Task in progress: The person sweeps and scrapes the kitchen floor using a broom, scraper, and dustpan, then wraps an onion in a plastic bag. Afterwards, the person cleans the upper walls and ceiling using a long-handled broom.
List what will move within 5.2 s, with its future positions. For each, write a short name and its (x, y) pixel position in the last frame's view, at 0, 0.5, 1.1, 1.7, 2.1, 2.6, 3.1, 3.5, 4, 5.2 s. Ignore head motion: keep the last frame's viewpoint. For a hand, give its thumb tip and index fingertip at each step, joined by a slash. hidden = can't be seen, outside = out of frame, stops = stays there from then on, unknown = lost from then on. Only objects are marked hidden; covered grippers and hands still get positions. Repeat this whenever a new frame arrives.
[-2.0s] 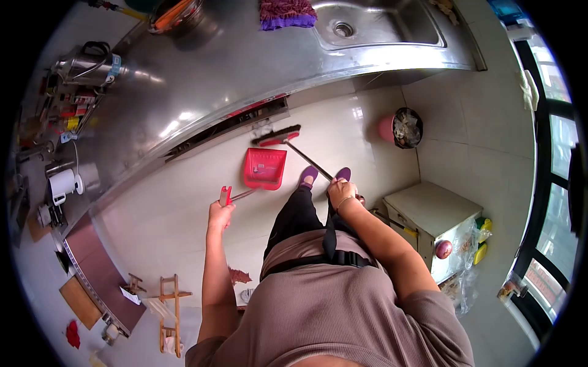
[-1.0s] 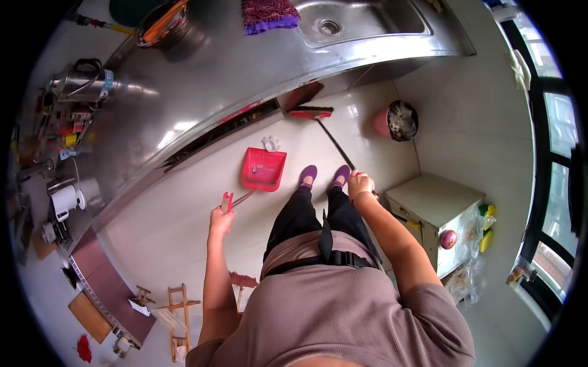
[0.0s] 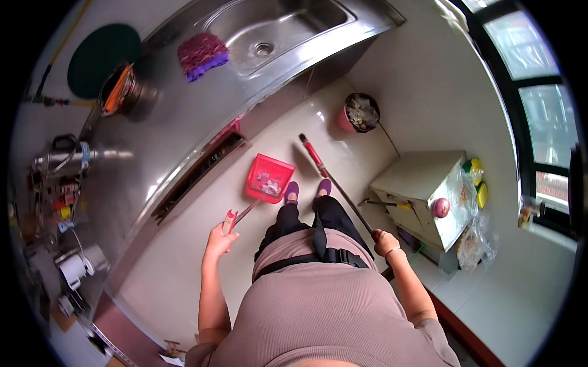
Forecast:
red broom with metal handle: (342, 193) (372, 219) (384, 241) (388, 246) (389, 247) (388, 248) (389, 250) (391, 248) (397, 250) (407, 304)
red long-handled dustpan: (269, 179) (343, 148) (422, 120) (421, 119) (429, 121) (415, 143) (435, 149) (399, 167) (362, 202) (365, 253)
crumpled white tissue: (269, 185) (341, 157) (413, 119) (410, 130) (365, 112) stops
left hand: (236, 235)/(232, 227) (299, 217)/(301, 191) (385, 202)/(394, 189) (377, 194)/(386, 184) (377, 204)/(393, 192) (379, 212)/(389, 203) (414, 233)/(425, 210) (386, 234)/(389, 209) (365, 228)/(361, 210) (365, 292)/(369, 284)
right hand: (378, 244)/(374, 237) (380, 268)/(379, 261) (381, 284)/(379, 280) (380, 282)/(379, 278) (381, 281)/(379, 277) (381, 282)/(379, 278) (382, 284)/(379, 279) (382, 284)/(379, 280) (386, 280)/(383, 278) (400, 314)/(405, 311)

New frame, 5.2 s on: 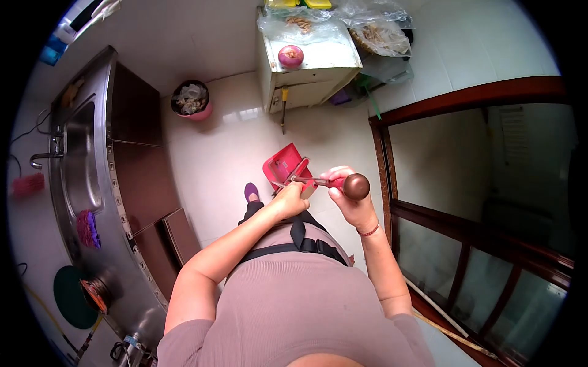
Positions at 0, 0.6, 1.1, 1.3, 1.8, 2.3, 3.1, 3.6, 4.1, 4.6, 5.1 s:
red broom with metal handle: (309, 181) (371, 190) (376, 156) (374, 133) (365, 101) (361, 92) stops
red long-handled dustpan: (285, 169) (321, 180) (340, 150) (341, 130) (338, 98) (338, 89) (323, 78) stops
red onion: (290, 56) (290, 56) (290, 56) (290, 56) (290, 56) (290, 56) (290, 56) (290, 56) (290, 53) (303, 40) (290, 46)
clear plastic bag: (356, 11) (356, 11) (356, 11) (356, 11) (356, 11) (356, 11) outside (261, 21) (258, 34) (298, 42) (294, 48)
left hand: (304, 203)/(305, 191) (363, 201)/(368, 185) (378, 165)/(381, 156) (380, 140)/(384, 136) (372, 106)/(379, 108) (368, 98)/(373, 90) (320, 26)/(319, 32) (250, 21)/(252, 20) (273, 39)/(270, 37) (298, 39)/(292, 34) (284, 29)/(297, 37)
right hand: (329, 191)/(331, 181) (400, 189)/(404, 194) (398, 164)/(407, 150) (397, 150)/(402, 141) (426, 109)/(427, 105) (359, 30)/(356, 22) outside (303, 54)/(310, 39) (287, 59)/(295, 41) (312, 29)/(297, 33) (322, 38)/(323, 40)

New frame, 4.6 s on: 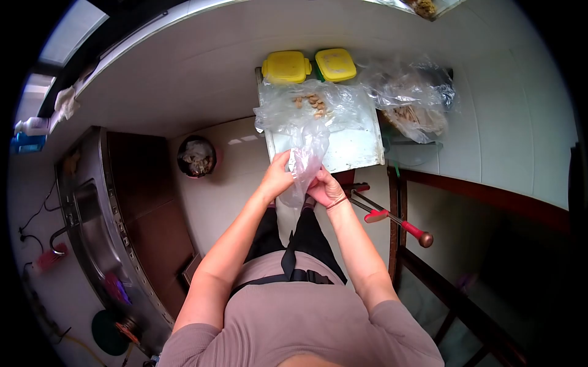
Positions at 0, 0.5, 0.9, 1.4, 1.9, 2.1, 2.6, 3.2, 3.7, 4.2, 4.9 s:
red onion: (310, 174) (293, 184) (298, 188) (300, 182) (305, 179) (312, 177) (317, 181) (347, 178) (332, 196) (310, 198) (315, 167)
clear plastic bag: (303, 170) (299, 178) (304, 182) (305, 185) (293, 183) (301, 182) (309, 180) (302, 172) (292, 185) (322, 168) (307, 167)
left hand: (303, 170)/(297, 152) (283, 163)/(303, 166) (288, 165)/(307, 170) (289, 159)/(309, 165) (290, 160)/(309, 163) (292, 166)/(308, 167) (299, 163)/(314, 162) (278, 155)/(292, 154) (271, 162)/(269, 162) (301, 168)/(301, 170) (319, 194)/(319, 187)
right hand: (320, 172)/(303, 154) (336, 163)/(338, 158) (337, 158)/(336, 160) (349, 147)/(352, 137) (301, 195)/(308, 163) (307, 194)/(315, 163) (323, 177)/(318, 160) (372, 175)/(337, 163) (357, 195)/(322, 172) (324, 198)/(298, 180) (334, 167)/(317, 157)

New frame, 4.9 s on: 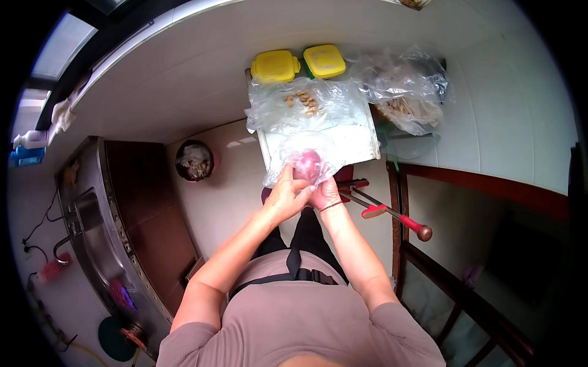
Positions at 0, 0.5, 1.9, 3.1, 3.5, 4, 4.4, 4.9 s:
red onion: (308, 165) (303, 158) (335, 120) (327, 121) stops
clear plastic bag: (299, 165) (307, 165) (338, 136) (327, 129) stops
left hand: (311, 192)/(311, 184) (310, 170)/(307, 148) (337, 124)/(336, 112) (291, 182)/(294, 177) (254, 210)/(258, 206) (273, 232)/(275, 228) (357, 279)/(357, 277) (395, 293)/(394, 291)
right hand: (325, 164)/(308, 154) (322, 167)/(315, 159) (351, 152)/(354, 146) (345, 181)/(349, 173) (336, 243)/(335, 237) (348, 288)/(347, 284) (353, 313)/(353, 308) (330, 325)/(328, 322)

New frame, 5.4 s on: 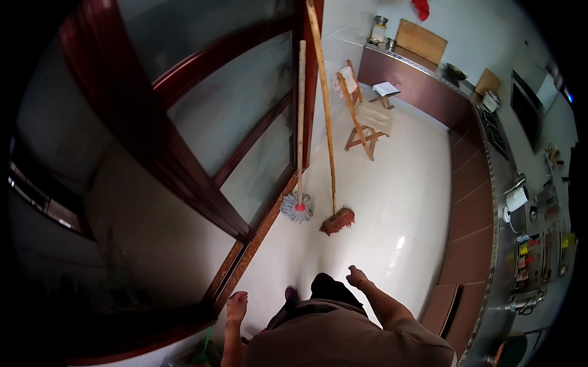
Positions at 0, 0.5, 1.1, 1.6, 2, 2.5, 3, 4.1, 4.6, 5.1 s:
long wooden broom with reddish bristles: (327, 119) (314, 100) (302, 88) (251, 143) (232, 192) (222, 225) (245, 187) (243, 181) (284, 112) (296, 99)
grey string mop with wooden handle: (300, 133) (300, 133) (300, 133) (300, 133) (300, 133) (300, 133) (295, 142) (364, 119) (345, 109) (331, 109)
left hand: (244, 296)/(246, 294) (249, 269)/(250, 268) (243, 217)/(240, 218) (317, 81)/(326, 66) (229, 115)/(249, 69) unknown
right hand: (349, 276)/(351, 268) (327, 157)/(334, 152) (332, 124)/(324, 128) (318, 168)/(316, 167) (309, 195)/(309, 194) (266, 201)/(259, 201) (299, 137)/(302, 135) (374, 67)/(375, 67) (341, 83)/(342, 80) (329, 85)/(330, 81)

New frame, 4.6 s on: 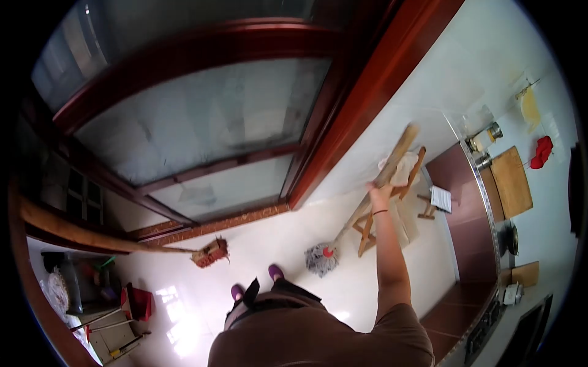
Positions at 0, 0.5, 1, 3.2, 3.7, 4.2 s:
long wooden broom with reddish bristles: (115, 244) (102, 259) outside hidden hidden (47, 263)
grey string mop with wooden handle: (367, 199) (356, 185) (349, 182) stops
right hand: (370, 182)/(375, 180) (357, 171)/(365, 166) (233, 282)/(236, 283) unknown

